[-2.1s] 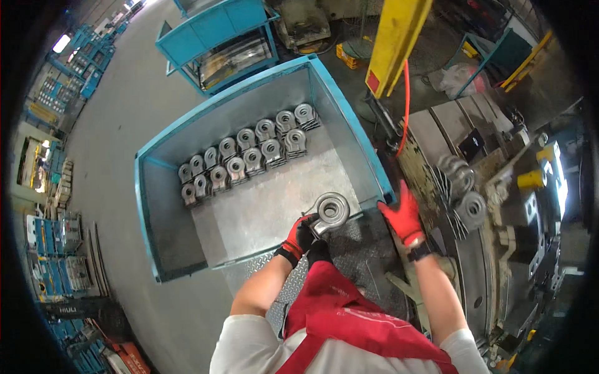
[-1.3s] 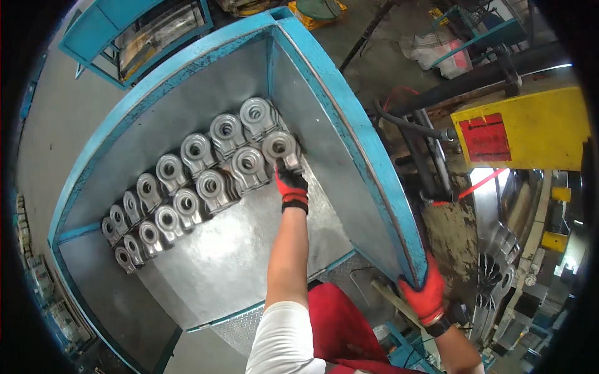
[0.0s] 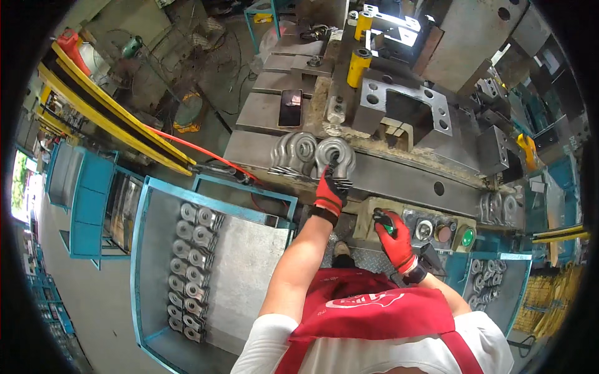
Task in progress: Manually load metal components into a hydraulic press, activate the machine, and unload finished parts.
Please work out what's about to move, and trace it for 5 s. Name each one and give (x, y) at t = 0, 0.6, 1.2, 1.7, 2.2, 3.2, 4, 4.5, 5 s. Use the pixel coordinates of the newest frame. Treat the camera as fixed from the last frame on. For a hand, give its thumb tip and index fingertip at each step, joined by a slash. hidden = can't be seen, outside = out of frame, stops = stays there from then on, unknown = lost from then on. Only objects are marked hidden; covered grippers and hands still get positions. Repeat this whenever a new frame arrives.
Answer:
stack of stamped metal brackets: (334, 159) (330, 200) (221, 251) (180, 222) (228, 241) (230, 225) stops
stack of stamped metal brackets: (294, 154) (294, 154) (294, 154) (294, 154) (294, 154) (294, 154) (296, 152) (295, 164) (297, 180)
left hand: (329, 165)/(338, 165) (328, 210)/(330, 200) (227, 261)/(230, 253) (189, 228)/(190, 220) (240, 248)/(240, 243) (250, 250)/(256, 248) (305, 164)/(273, 160) (298, 168)/(278, 163) (287, 196)/(282, 187)
right hand: (378, 227)/(382, 212) (380, 206)/(378, 194) (261, 222)/(256, 194) (262, 221)/(259, 196) (264, 221)/(261, 195) (251, 221)/(249, 197) (361, 211)/(360, 198) (376, 204)/(374, 194) (358, 201)/(356, 189)

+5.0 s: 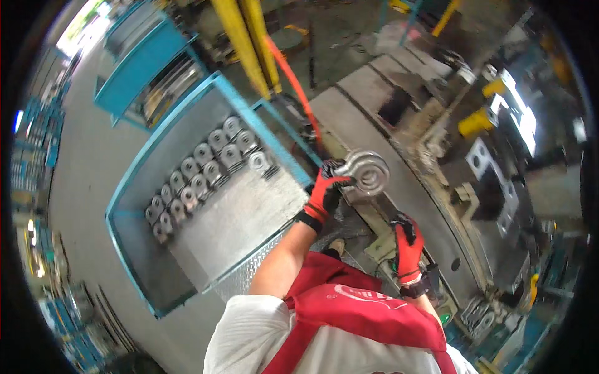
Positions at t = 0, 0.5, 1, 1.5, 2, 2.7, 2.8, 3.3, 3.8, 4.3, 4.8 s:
stack of stamped metal brackets: (365, 174) (251, 205) (240, 176) (248, 175) stops
ring-shaped metal bracket: hidden hidden hidden hidden hidden (481, 316) (481, 316) (481, 316) (477, 307) (482, 317) (549, 197)
left hand: (342, 179)/(342, 168) (251, 217)/(246, 212) (247, 188)/(241, 191) (265, 189)/(258, 189) (270, 218)/(269, 218) (310, 262)/(315, 252) (315, 263)/(322, 254) (315, 231)/(320, 223) (320, 237)/(322, 228) (334, 241)/(335, 234) (321, 244)/(320, 237)
right hand: (397, 227)/(402, 216) (312, 194)/(323, 168) (319, 199)/(330, 175) (317, 200)/(328, 175) (304, 200)/(319, 179) (365, 318)/(372, 313) (369, 322)/(374, 317) (455, 319)/(461, 320) (466, 303)/(477, 313) (468, 321)/(480, 313) (540, 201)/(550, 208)

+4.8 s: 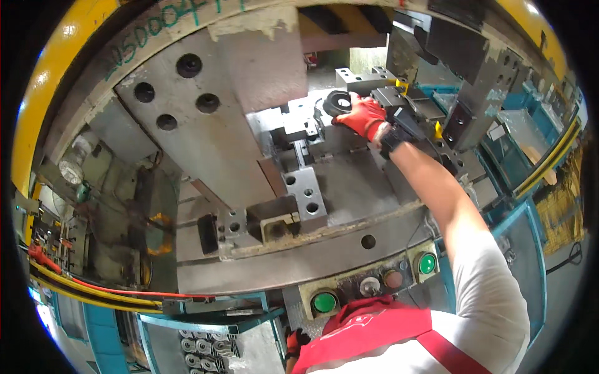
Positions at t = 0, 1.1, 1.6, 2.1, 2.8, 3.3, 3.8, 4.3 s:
ring-shaped metal bracket: (337, 104) (328, 102) (328, 102) (328, 102) (328, 102) (325, 104) (342, 115) (285, 271)
left hand: (305, 333)/(302, 329) (304, 317)/(293, 307) (315, 303)/(288, 300) (311, 304)/(291, 300) (357, 246)/(339, 230) (342, 111)/(311, 97) (359, 140)/(317, 109) (304, 282)/(261, 270)
right hand: (336, 121)/(356, 99) (423, 249)/(434, 232) (412, 273)/(433, 254) (412, 271)/(432, 253) (412, 272)/(432, 255) (417, 276)/(433, 262) (436, 228)/(451, 211) (434, 218)/(446, 200)

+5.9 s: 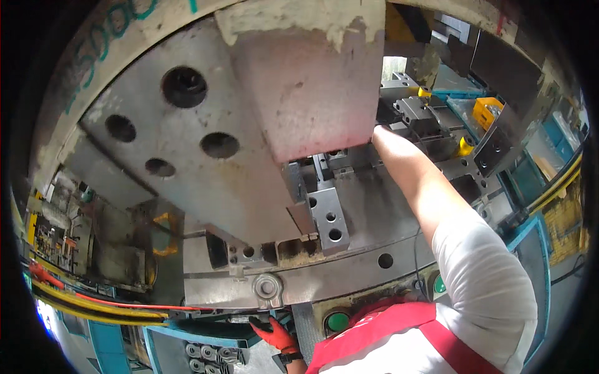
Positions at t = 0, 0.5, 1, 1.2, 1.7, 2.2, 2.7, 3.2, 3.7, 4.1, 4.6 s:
ring-shaped metal bracket: hidden (334, 114) (334, 114) (334, 114) (334, 115) (335, 116) (335, 117) (324, 114) (318, 115) (343, 115) (288, 303)
left hand: (268, 328)/(248, 330) (290, 332)/(275, 330) (326, 325)/(305, 319) (325, 325)/(304, 320) (326, 323)/(304, 319) (337, 319)/(315, 309) (359, 132)/(321, 111) (330, 110)/(293, 97) (345, 119)/(316, 106) (363, 141)/(324, 110) (310, 312)/(265, 304)
right hand: (322, 126)/(326, 123) (352, 229)/(357, 189) (425, 283)/(443, 268) (424, 284)/(442, 269) (425, 283)/(443, 269) (424, 283)/(442, 269) (423, 289)/(442, 272) (451, 255)/(462, 245) (435, 249)/(453, 230) (435, 247)/(454, 222) (455, 241)/(463, 220)

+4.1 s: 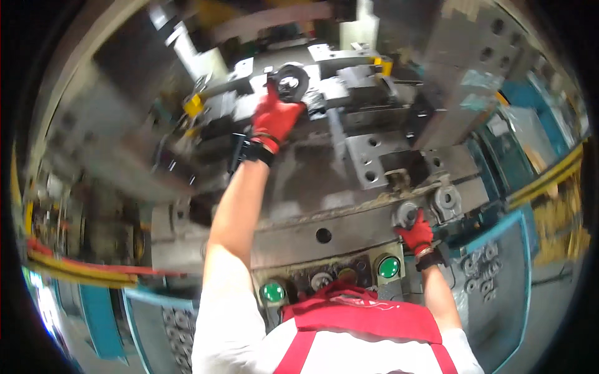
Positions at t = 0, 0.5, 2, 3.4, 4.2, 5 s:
ring-shaped metal bracket: (290, 82) (228, 261) (208, 251) stops
ring-shaped metal bracket: (407, 215) (417, 220) hidden (288, 83) stops
left hand: (307, 108)/(270, 78) (248, 273)/(209, 259) (207, 274)/(182, 273) (278, 290)/(264, 280) (276, 289)/(258, 283) (286, 259)/(272, 242)
right hand: (398, 232)/(425, 209) (419, 230)/(434, 209) (291, 87)/(297, 86) (389, 256)/(409, 241) (384, 264)/(408, 251) (383, 265)/(408, 252)

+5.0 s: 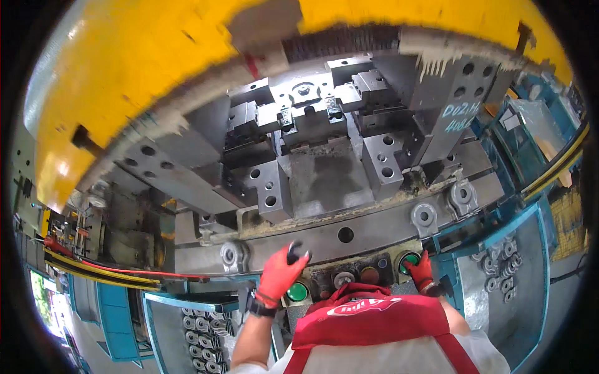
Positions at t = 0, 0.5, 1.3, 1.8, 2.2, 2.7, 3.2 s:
ring-shaped metal bracket: (303, 92) (303, 90) (308, 232) (231, 250) (233, 250) (234, 257) (234, 257)
ring-shaped metal bracket: (424, 218) (424, 218) (425, 216) (414, 232) (333, 157) (308, 83) hidden
left hand: (309, 257)/(295, 242) (324, 98)/(289, 83) (320, 259)/(278, 225) (246, 262)/(211, 250) (244, 259)/(213, 249) (222, 277)/(201, 276) (222, 286)/(207, 290)
right hand: (404, 265)/(427, 250) (400, 271)/(426, 256) (419, 233)/(440, 203) (424, 245)/(430, 213) (347, 182)/(367, 134) (304, 95)/(326, 75) (295, 107)/(312, 90)

